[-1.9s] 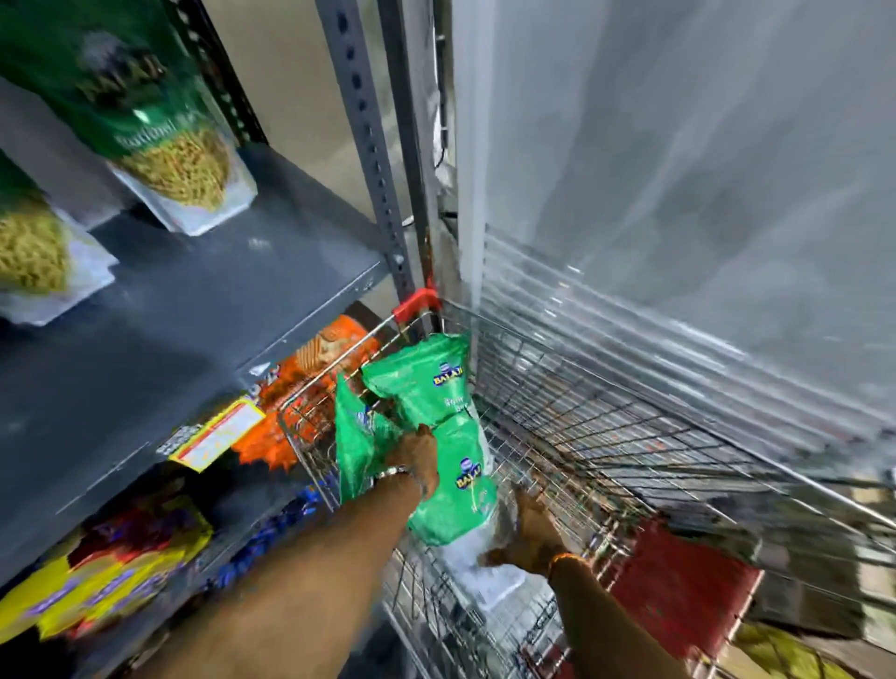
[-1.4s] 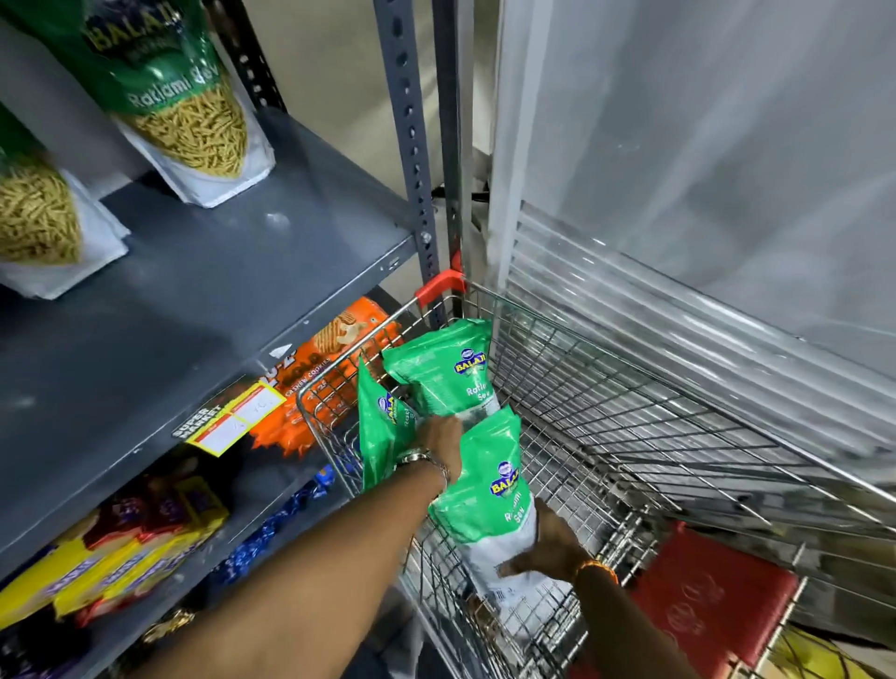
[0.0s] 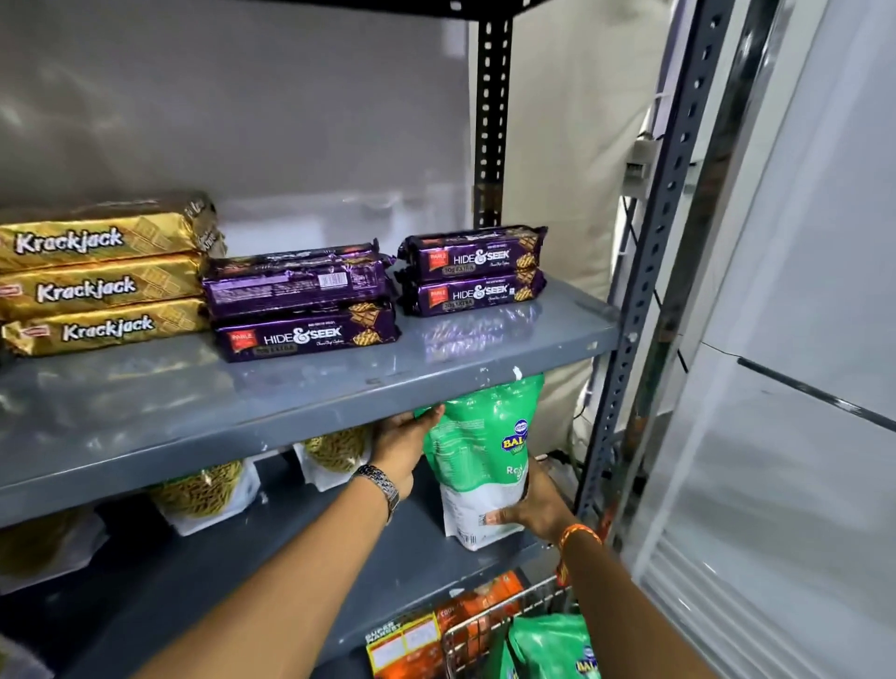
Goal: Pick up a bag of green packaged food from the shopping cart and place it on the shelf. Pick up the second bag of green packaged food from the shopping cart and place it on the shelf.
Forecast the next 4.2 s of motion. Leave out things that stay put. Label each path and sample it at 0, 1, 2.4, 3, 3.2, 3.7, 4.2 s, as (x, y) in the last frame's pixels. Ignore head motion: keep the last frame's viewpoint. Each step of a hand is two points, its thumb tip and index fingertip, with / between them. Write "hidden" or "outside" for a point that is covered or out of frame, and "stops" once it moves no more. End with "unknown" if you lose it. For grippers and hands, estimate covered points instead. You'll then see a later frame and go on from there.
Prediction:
green Balaji Ratlami Sev bag: hidden hidden outside (449, 586) (376, 550) (346, 504) (350, 504)
left hand: (443, 412)/(436, 403) (429, 476)/(451, 489) outside/(516, 678) (391, 551)/(381, 522) (325, 490)/(309, 470) (293, 449)/(277, 436) (306, 534)/(328, 529)
right hand: (491, 527)/(505, 460) (494, 561)/(499, 487) outside/(561, 663) (482, 635)/(473, 565) (415, 585)/(412, 527) (376, 542)/(383, 490) (394, 575)/(392, 512)

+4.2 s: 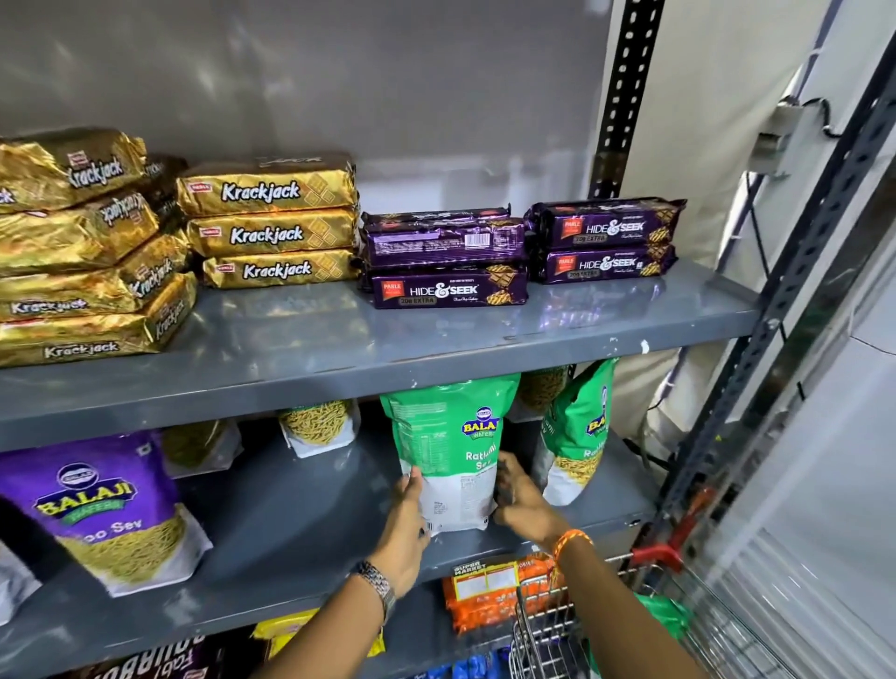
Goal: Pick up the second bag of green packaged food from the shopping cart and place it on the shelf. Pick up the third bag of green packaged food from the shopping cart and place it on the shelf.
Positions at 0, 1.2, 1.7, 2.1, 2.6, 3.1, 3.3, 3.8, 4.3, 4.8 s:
green Balaji Ratlami Sev bag: (661, 623) (661, 623) (661, 623) (661, 623) (721, 650) (719, 645) (744, 638) (442, 597) (211, 517) (226, 501)
left hand: (418, 469)/(432, 469) (401, 464)/(420, 475) (382, 454)/(412, 456) (529, 560)/(540, 566) (635, 642)/(622, 638) (645, 658)/(617, 654) (656, 663)/(632, 652) (428, 564)/(432, 570) (249, 462)/(269, 467) (244, 499)/(257, 488)
right hand: (489, 519)/(488, 465) (479, 514)/(474, 456) (466, 552)/(472, 484) outside/(655, 643) outside outside outside (466, 672)/(493, 590) (293, 559)/(331, 490) (320, 556)/(344, 483)

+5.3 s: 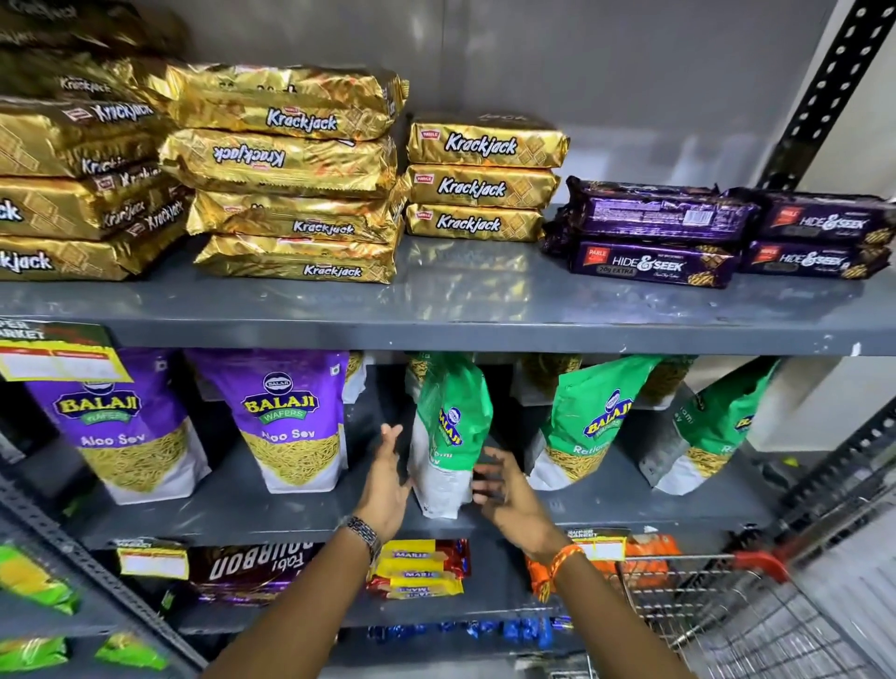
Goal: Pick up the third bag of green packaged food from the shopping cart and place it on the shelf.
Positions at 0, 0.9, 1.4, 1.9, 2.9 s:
left hand: (387, 429)/(402, 425) (477, 499)/(417, 448) (441, 482)/(416, 447) (440, 482)/(420, 446) (559, 511)/(516, 466)
right hand: (485, 505)/(482, 457) (574, 509)/(611, 466) (598, 473)/(612, 427) (590, 471)/(614, 434) (689, 482)/(732, 429)

